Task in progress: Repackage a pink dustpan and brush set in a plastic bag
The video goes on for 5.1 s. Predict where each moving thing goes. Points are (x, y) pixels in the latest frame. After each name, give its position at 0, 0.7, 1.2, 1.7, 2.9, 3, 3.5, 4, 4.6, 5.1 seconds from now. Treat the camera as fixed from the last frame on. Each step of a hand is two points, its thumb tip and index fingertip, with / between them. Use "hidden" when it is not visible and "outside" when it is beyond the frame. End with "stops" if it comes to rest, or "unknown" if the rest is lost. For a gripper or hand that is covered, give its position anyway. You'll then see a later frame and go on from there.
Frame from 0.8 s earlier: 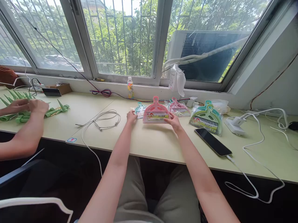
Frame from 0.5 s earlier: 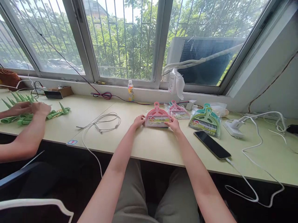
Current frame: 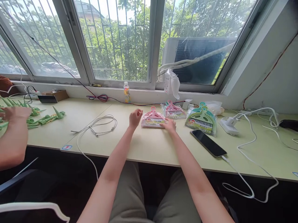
packaged pink dustpan and brush set: (153, 119) (152, 111) (146, 110) stops
pink dustpan: (174, 110) (174, 110) (173, 112) (158, 116) (157, 111) (157, 110) (157, 109) (157, 110) (159, 112) (157, 115)
pink hand brush with white bristles: (174, 111) (174, 110) (173, 112) (158, 116) (158, 110) (158, 110) (158, 109) (158, 110) (159, 112) (157, 115)
colorful printed label card: (176, 115) (176, 114) (176, 116) hidden (163, 114) (163, 115) (164, 114) (163, 115) (165, 117) (163, 119)
clear plastic bag: (175, 111) (175, 110) (174, 113) (160, 116) (158, 110) (158, 110) (158, 109) (158, 109) (159, 111) (153, 113)
left hand: (144, 112)/(143, 114) (151, 124)/(154, 121) (150, 119)/(151, 116) (153, 114)/(154, 116) (155, 121)/(154, 109) (155, 120)/(153, 108) (154, 120)/(153, 111) (152, 119)/(152, 112) (155, 117)/(155, 111) (146, 111)/(145, 110)
right hand: (160, 123)/(164, 119) (166, 119)/(166, 116) (170, 119)/(168, 119) (154, 119)/(152, 121) (164, 113)/(167, 114) (165, 113)/(166, 114) (169, 110)/(165, 112) (170, 110)/(164, 112) (164, 114)/(165, 115) (163, 114)/(163, 116)

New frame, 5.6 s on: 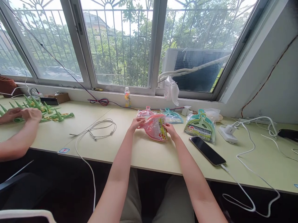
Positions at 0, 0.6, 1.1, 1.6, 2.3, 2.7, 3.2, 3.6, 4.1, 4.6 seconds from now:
pink dustpan: (155, 127) (166, 121) (163, 120) (161, 122) (159, 125) (160, 129) (144, 117) (153, 126) (155, 140) (156, 139)
pink hand brush with white bristles: (155, 126) (165, 121) (163, 119) (162, 120) (161, 120) (161, 128) (173, 120) (172, 126) (171, 131) (170, 133)
colorful printed label card: (162, 129) (171, 125) (169, 124) (173, 128) (182, 137) stops
clear plastic bag: (146, 123) (124, 117) (119, 128) stops
left hand: (146, 119)/(145, 119) (113, 122)/(113, 119) (144, 115)/(146, 113) unknown
right hand: (159, 124)/(161, 125) (171, 122)/(172, 123) (169, 121)/(169, 122) (173, 128)/(173, 128) (160, 119)/(161, 119) (161, 122)/(163, 123) (175, 116)/(174, 119) unknown

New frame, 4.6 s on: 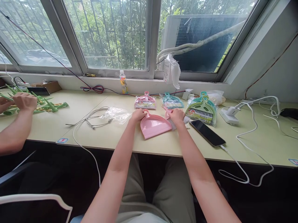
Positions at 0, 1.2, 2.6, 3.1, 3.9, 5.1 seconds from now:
pink dustpan: (155, 125) (162, 127) (164, 125) (160, 116) (155, 108) (154, 107)
pink hand brush with white bristles: (169, 118) (161, 127) (164, 125) (161, 117) (156, 110) (155, 107)
colorful printed label card: (187, 120) (187, 120) (187, 120) (187, 120) (168, 117) (176, 104)
left hand: (146, 114)/(143, 118) (152, 118)/(153, 121) (152, 116)/(155, 116) (161, 112)/(160, 109) (155, 111)/(152, 105) (154, 110)/(150, 104)
right hand: (170, 113)/(171, 113) (157, 120)/(160, 121) (159, 120)/(159, 121) (163, 109)/(161, 109) (168, 117)/(167, 113) (171, 105)/(172, 101)

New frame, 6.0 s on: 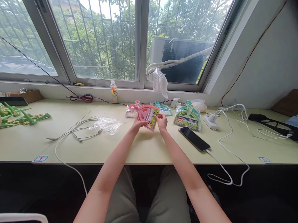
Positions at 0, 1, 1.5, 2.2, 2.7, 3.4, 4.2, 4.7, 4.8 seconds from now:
pink dustpan: (147, 116) (145, 112) (147, 115) (146, 113) (146, 114) (146, 114) (153, 114) stops
pink hand brush with white bristles: (147, 115) (145, 111) (147, 113) (147, 112) (146, 113) (146, 113) (153, 114) stops
colorful printed label card: (152, 120) (151, 115) (153, 116) (152, 116) (152, 116) (152, 116) (158, 117) stops
left hand: (150, 122)/(146, 113) (149, 120)/(142, 109) (149, 118)/(146, 110) (149, 121)/(145, 110) (149, 121)/(145, 111) (149, 121)/(145, 111) (123, 120)/(124, 118) (119, 121)/(123, 120) (118, 117)/(123, 115)

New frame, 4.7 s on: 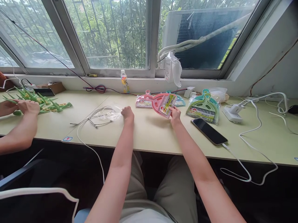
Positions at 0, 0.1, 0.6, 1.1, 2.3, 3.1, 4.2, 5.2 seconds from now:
pink dustpan: (163, 104) (163, 104) (166, 103) (167, 99) (161, 105) (159, 106) (162, 104) (157, 102)
pink hand brush with white bristles: (163, 103) (163, 103) (166, 102) (167, 99) (161, 104) (159, 106) (162, 102) (157, 102)
colorful printed label card: (168, 105) (168, 105) (171, 105) (172, 102) (167, 106) (164, 107) (168, 104) (162, 102)
clear plastic bag: (115, 113) (118, 110) (142, 99) (141, 106) (121, 109) (126, 102) (129, 105) (128, 105)
left hand: (129, 110)/(133, 109) (128, 107)/(133, 105) (139, 110)/(143, 112) (147, 112)/(142, 106) (130, 110)/(132, 109) (131, 108)/(131, 98) (142, 109)/(137, 101) (138, 110)/(136, 101)
right hand: (169, 108)/(169, 105) (169, 107)/(170, 104) (171, 107)/(172, 105) (172, 105)/(173, 103) (168, 108)/(169, 105) (167, 109)/(167, 106) (170, 106)/(170, 103) (165, 102)/(165, 100)

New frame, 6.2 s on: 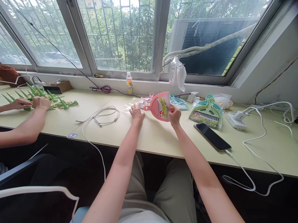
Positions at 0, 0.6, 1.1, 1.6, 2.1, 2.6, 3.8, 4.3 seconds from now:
pink dustpan: (159, 107) (161, 106) (162, 106) (167, 105) (163, 104) (163, 107) (164, 102) (164, 102)
pink hand brush with white bristles: (159, 105) (161, 105) (162, 105) (167, 104) (162, 104) (162, 106) (165, 100) (164, 101)
colorful printed label card: (163, 108) (165, 107) (166, 106) (172, 107) (166, 105) (166, 108) (169, 102) (169, 103)
clear plastic bag: (133, 106) (137, 101) (142, 100) (140, 102) (142, 106) (149, 100) (151, 96) (153, 97)
left hand: (143, 113)/(139, 103) (144, 112)/(143, 99) (147, 110)/(147, 98) (143, 111)/(143, 100) (147, 110)/(148, 102) (158, 107)/(156, 98) (142, 101)/(142, 99) (160, 105)/(162, 104)
right hand: (167, 108)/(167, 104) (168, 108)/(168, 106) (169, 108)/(170, 105) (173, 108)/(177, 106) (170, 108)/(176, 104) (168, 109)/(174, 107) (171, 105)/(177, 103) (170, 106)/(177, 105)

